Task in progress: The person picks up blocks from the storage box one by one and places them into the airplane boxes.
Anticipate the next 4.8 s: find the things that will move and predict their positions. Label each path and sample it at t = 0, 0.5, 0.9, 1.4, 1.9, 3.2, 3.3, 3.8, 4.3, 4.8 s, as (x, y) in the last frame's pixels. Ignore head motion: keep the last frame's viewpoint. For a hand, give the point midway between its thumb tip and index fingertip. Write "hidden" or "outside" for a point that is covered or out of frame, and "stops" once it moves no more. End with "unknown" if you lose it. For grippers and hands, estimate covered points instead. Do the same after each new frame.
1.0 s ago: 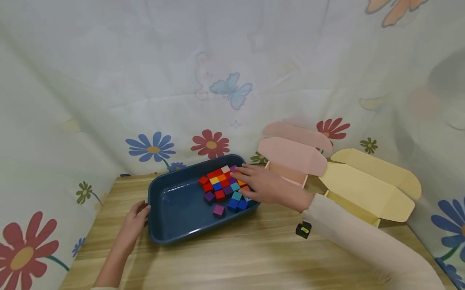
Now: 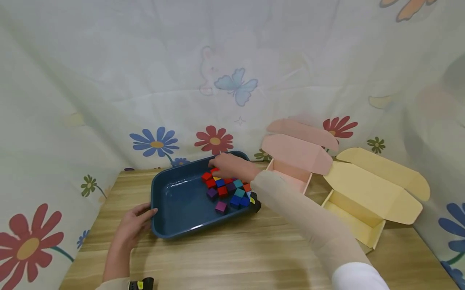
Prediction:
red block: (206, 176) (206, 176) (205, 177) hidden hidden (271, 167) (274, 167) (322, 185) (340, 218) (331, 204)
left hand: (153, 204) (152, 195) stops
right hand: (207, 171) (201, 169) (202, 173) (198, 175) (199, 174) (273, 166) (274, 168) (314, 187) (334, 217) (325, 205)

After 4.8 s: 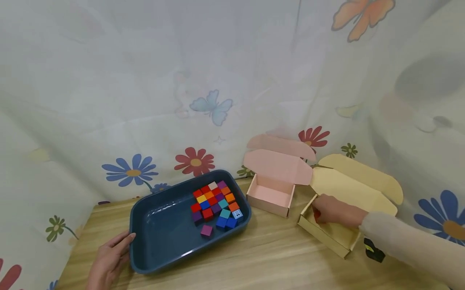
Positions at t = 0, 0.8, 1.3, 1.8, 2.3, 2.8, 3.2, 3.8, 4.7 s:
right hand: (312, 215) (311, 210) (309, 212) (306, 207) (263, 184) (228, 186) (199, 200) (188, 212) (192, 217)

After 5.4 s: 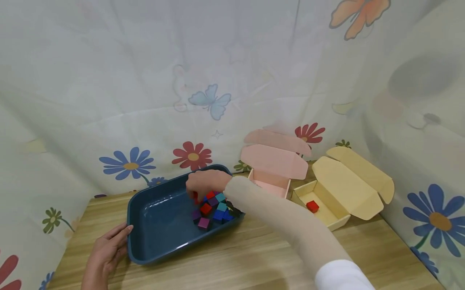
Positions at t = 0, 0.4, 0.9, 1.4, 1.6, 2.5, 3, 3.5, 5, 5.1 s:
red block: (196, 197) (219, 180) (261, 183) (291, 187) (301, 186) (314, 201) (312, 202) (315, 205) stops
right hand: (193, 200) (214, 186) (258, 185) (285, 190) (295, 190) (310, 202) (305, 207) (290, 190) (189, 220) (190, 222)

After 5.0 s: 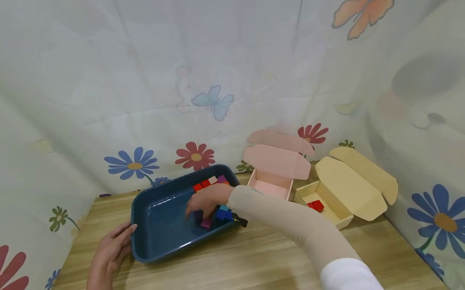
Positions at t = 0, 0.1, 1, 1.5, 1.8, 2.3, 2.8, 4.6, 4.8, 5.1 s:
dark purple block: (198, 216) (198, 216) (199, 214) (208, 196) (230, 188) (271, 181) (305, 187) (306, 201) stops
right hand: (192, 219) (193, 222) (198, 216) (205, 201) (224, 191) (264, 184) (296, 191) (306, 206) (305, 205) (301, 201)

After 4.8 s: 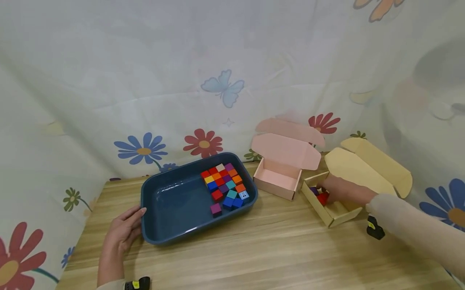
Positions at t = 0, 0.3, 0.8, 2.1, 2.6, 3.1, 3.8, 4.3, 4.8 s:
magenta block: (216, 209) (216, 209) (216, 209) (216, 209) (216, 209) (213, 206) (209, 200) (228, 181) (258, 173)
right hand: (313, 195) (309, 191) (297, 171) (219, 178) (200, 199) (207, 216) (205, 202) (223, 187) (257, 171)

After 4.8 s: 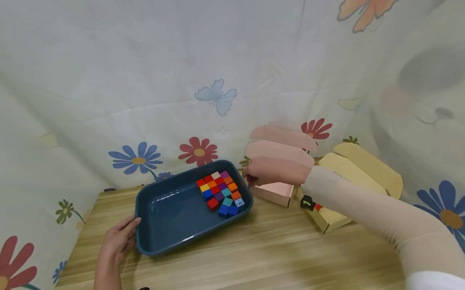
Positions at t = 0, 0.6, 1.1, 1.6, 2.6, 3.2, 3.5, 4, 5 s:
magenta block: (252, 180) (286, 177) (311, 181) (317, 188) (316, 196) (315, 196) hidden hidden hidden
right hand: (252, 178) (280, 180) (302, 185) (308, 189) (305, 200) (304, 199) (299, 190) (281, 174) (212, 191)

